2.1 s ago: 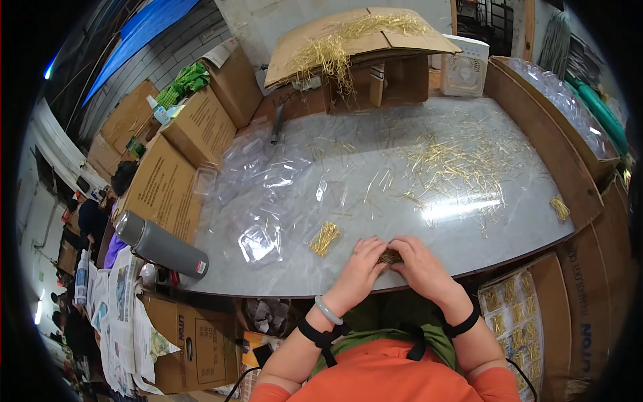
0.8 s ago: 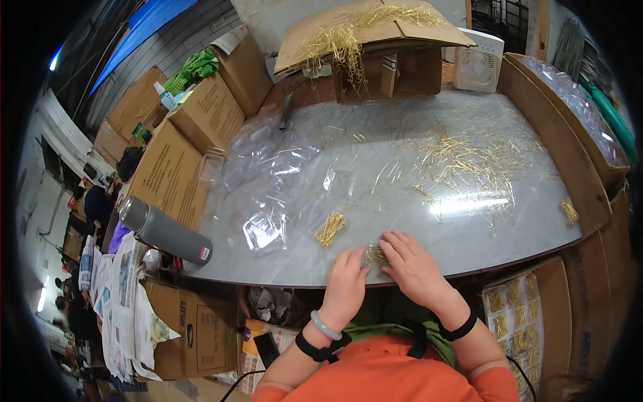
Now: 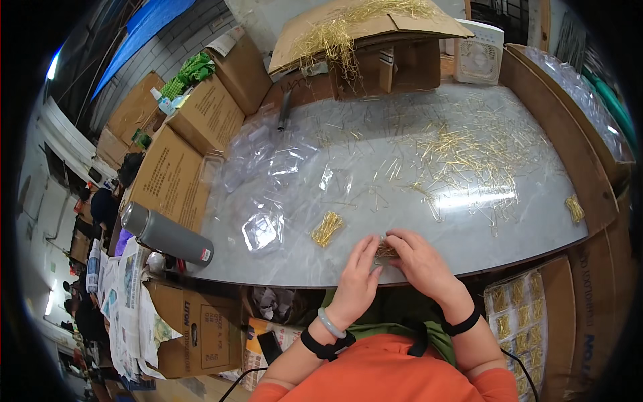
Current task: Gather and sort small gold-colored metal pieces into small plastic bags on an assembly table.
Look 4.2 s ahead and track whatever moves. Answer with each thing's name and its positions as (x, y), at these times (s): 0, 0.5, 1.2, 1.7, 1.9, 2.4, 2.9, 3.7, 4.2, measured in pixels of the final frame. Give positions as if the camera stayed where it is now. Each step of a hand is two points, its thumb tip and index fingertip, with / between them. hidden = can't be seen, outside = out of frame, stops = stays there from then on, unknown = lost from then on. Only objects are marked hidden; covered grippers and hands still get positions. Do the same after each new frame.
bundle of gold metal pins: (385, 250) (392, 252) (400, 254) (400, 253) (403, 253) (399, 258) stops
left hand: (380, 268)/(377, 236) (387, 266)/(387, 232) (389, 265)/(394, 241) (386, 264)/(397, 237) (385, 265)/(398, 240) (388, 268)/(397, 244) (384, 272)/(394, 244) (389, 270)/(392, 241) (386, 269)/(389, 239)
right hand: (394, 261)/(388, 239) (404, 262)/(395, 235) (410, 262)/(409, 220) (410, 262)/(403, 233) (419, 273)/(426, 238) (414, 273)/(421, 243) (410, 265)/(413, 252) (419, 262)/(418, 253) (405, 267)/(404, 239)

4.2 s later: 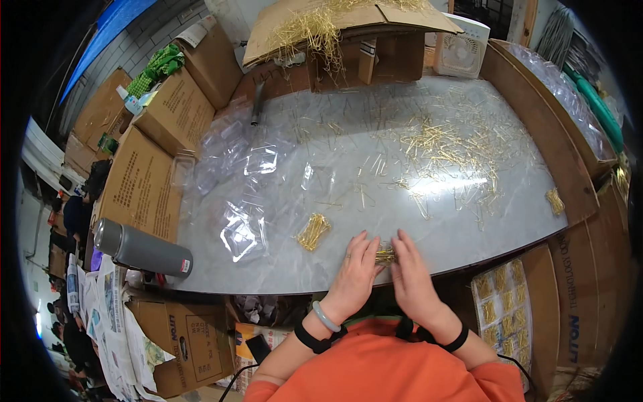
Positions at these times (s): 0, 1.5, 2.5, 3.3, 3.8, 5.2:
bundle of gold metal pins: (384, 256) (381, 256) (368, 255) (381, 256) (374, 255) hidden
small clear plastic box of gold pins: (313, 231) (313, 231) (313, 231) (313, 231) (313, 231) (361, 308)
left hand: (374, 267)/(376, 237) (370, 267)/(366, 228) (364, 266)/(355, 265) (372, 267)/(376, 241) (334, 269)/(328, 254) (353, 307)/(359, 308)
right hand: (395, 264)/(394, 238) (491, 308)/(504, 282) (390, 265)/(382, 249) (392, 262)/(385, 246) (393, 264)/(384, 243) (385, 307)/(370, 291)

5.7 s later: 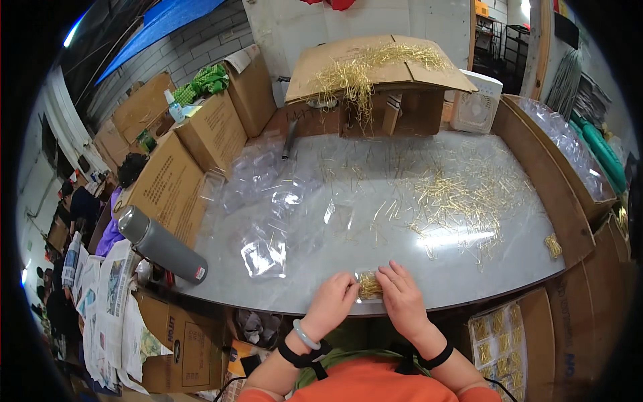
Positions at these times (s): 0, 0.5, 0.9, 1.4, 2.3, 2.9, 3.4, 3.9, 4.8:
small clear plastic box of gold pins: (369, 286) (372, 287) (387, 282) (383, 290) (380, 292) (379, 293) (380, 289) (370, 293) (383, 286)
left hand: (355, 285)/(353, 280) (371, 292)/(366, 267) (379, 297)/(379, 271) (374, 299)/(373, 280) (375, 302)/(371, 283) (374, 302)/(372, 280) (375, 299)/(370, 280) (345, 299)/(358, 273) (377, 298)/(378, 280)
right hand: (385, 290)/(379, 272) (387, 291)/(382, 270) (402, 294)/(402, 278) (391, 299)/(396, 278) (389, 299)/(395, 282) (378, 305)/(387, 278) (364, 317)/(387, 274) (358, 310)/(372, 276) (378, 299)/(388, 264)

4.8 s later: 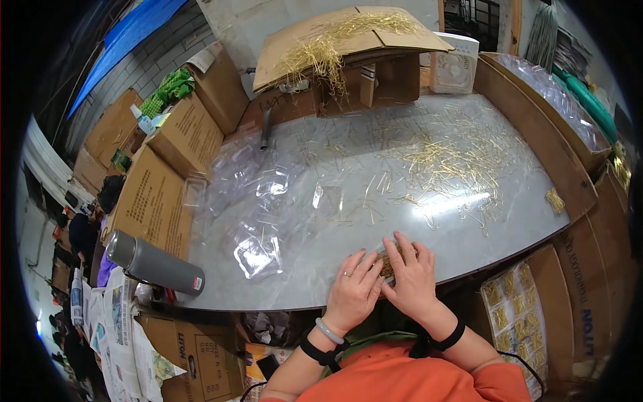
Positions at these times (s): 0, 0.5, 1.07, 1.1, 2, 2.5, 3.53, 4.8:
left hand: (381, 280)/(379, 261) (394, 277)/(385, 251) (393, 282)/(385, 252) (393, 282)/(385, 252) (380, 277)/(379, 252) (386, 279)/(385, 257) (391, 286)/(385, 255) (390, 287)/(389, 260)
right hand: (382, 280)/(386, 242) (404, 261)/(407, 242) (407, 267)/(408, 250) (408, 264)/(410, 246) (395, 272)/(399, 248) (398, 264)/(401, 247) (399, 262)/(397, 251) (395, 284)/(398, 259)

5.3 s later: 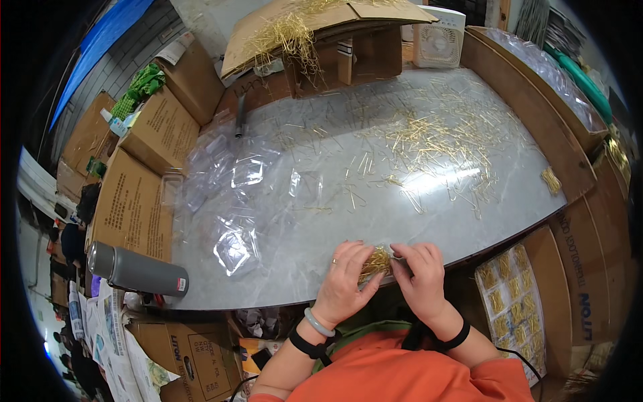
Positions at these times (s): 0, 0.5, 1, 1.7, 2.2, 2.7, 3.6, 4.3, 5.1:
small clear plastic box of gold pins: (376, 262) (375, 264) (375, 266) (372, 266) (368, 260) (373, 262) (369, 253) (363, 258) (379, 239)
left hand: (379, 275)/(371, 247) (381, 276)/(369, 246) (380, 278)/(372, 245) (382, 274)/(357, 240) (387, 278)/(358, 238) (393, 282)/(363, 237) (371, 271)/(356, 224) (348, 259)/(345, 221) (373, 259)/(360, 227)
right hand: (395, 264)/(396, 246) (396, 256)/(401, 250) (387, 252)/(391, 245) (394, 251)/(391, 240) (396, 260)/(395, 253) (390, 251)/(391, 235) (374, 262)/(376, 247) (358, 279)/(359, 236) (387, 261)/(384, 219)

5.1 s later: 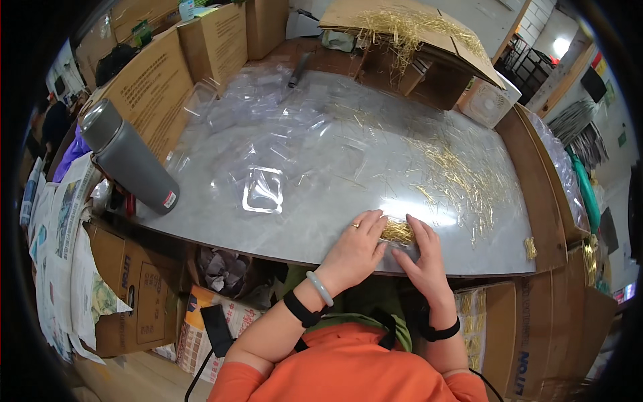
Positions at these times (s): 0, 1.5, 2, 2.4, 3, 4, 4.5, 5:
small clear plastic box of gold pins: (397, 232) (390, 246) (390, 239) (386, 238) (388, 242) (392, 244) (388, 243) (394, 238)
left hand: (385, 248)/(384, 215) (378, 243)/(387, 217) (384, 252)/(382, 217) (380, 255)/(366, 202) (385, 260)/(374, 204) (379, 245)/(384, 218) (376, 245)/(377, 217) (377, 238)/(379, 215)
right hand: (394, 254)/(408, 217) (402, 253)/(407, 250) (401, 251)/(408, 245) (377, 241)/(400, 220) (385, 236)/(398, 219) (381, 263)/(402, 221) (371, 267)/(395, 230) (380, 250)/(397, 220)

